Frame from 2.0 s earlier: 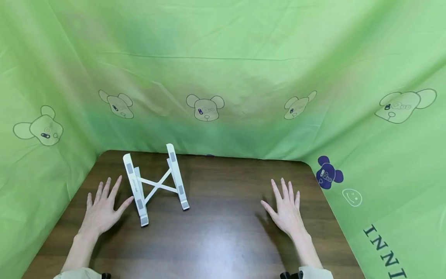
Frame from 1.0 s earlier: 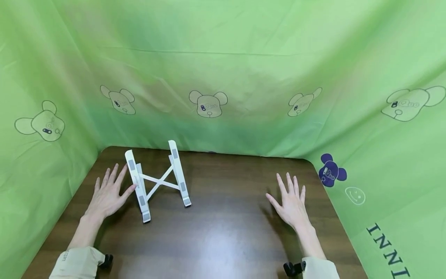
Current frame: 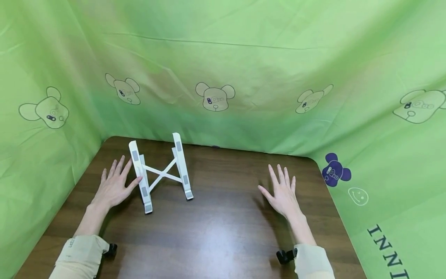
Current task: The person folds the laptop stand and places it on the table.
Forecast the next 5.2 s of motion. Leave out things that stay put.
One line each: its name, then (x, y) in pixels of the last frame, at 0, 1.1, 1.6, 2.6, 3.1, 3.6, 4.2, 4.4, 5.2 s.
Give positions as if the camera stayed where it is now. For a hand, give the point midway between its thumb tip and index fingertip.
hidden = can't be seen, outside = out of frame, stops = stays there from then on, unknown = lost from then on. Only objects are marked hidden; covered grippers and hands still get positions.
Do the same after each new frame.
white folding laptop stand: (162, 174) (162, 174) (162, 174) (172, 174) (184, 175) (197, 177) (205, 178) stops
left hand: (149, 167) (148, 170) (154, 171) (165, 171) (178, 169) (191, 169) (200, 168) stops
right hand: (276, 176) (225, 163) (202, 159) (200, 164) (213, 167) (225, 171) (234, 174) stops

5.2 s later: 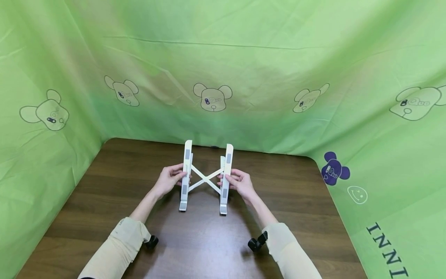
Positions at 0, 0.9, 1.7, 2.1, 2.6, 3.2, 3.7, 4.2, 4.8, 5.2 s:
white folding laptop stand: (206, 179) (209, 176) (211, 176) (212, 176) (215, 176) (216, 177) (218, 177) stops
left hand: (199, 169) (206, 171) (210, 171) (213, 170) (216, 171) (220, 172) (223, 172) (223, 171) stops

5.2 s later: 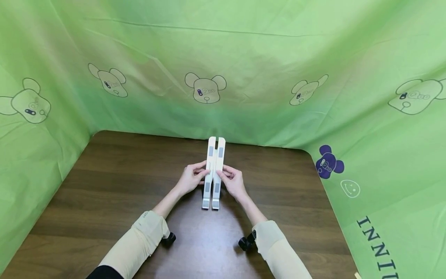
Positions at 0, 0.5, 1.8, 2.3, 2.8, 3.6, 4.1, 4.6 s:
left hand: (221, 166) (222, 166) (223, 166) (223, 166) (222, 168) (219, 187) stops
right hand: (229, 169) (230, 169) (230, 169) (230, 169) (233, 167) (239, 149) (235, 150) (236, 150)

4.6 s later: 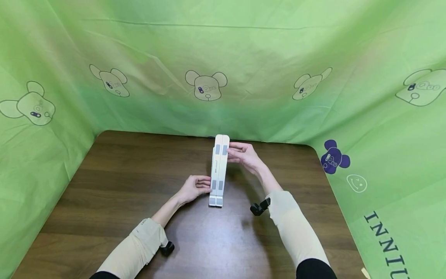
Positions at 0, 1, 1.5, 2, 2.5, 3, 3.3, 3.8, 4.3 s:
left hand: (224, 185) (222, 181) (219, 178) (219, 176) (219, 172) (213, 172) (209, 176) (209, 183) (209, 184)
right hand: (238, 148) (245, 150) (246, 152) (249, 154) (249, 154) (251, 153) (260, 152) (262, 160) (258, 161)

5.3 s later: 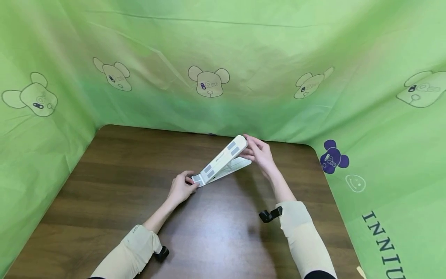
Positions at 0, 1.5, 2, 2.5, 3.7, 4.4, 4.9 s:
white folding laptop stand: (222, 164) (222, 167) (224, 167) (225, 168) (225, 170) (224, 172) (222, 174)
left hand: (208, 178) (201, 170) (203, 165) (207, 162) (218, 171) (218, 173) (221, 170)
right hand: (257, 137) (254, 151) (253, 153) (252, 156) (260, 177) (252, 192) (246, 198)

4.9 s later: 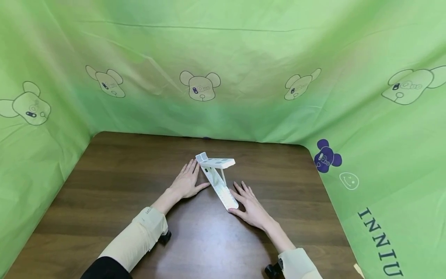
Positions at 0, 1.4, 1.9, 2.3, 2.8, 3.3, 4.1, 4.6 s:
left hand: (216, 172) (218, 172) (218, 172) (217, 172) (213, 164) (223, 162) (224, 153) (225, 145)
right hand: (241, 200) (229, 204) (226, 206) (225, 205) (236, 186) (232, 165) (232, 154) (233, 146)

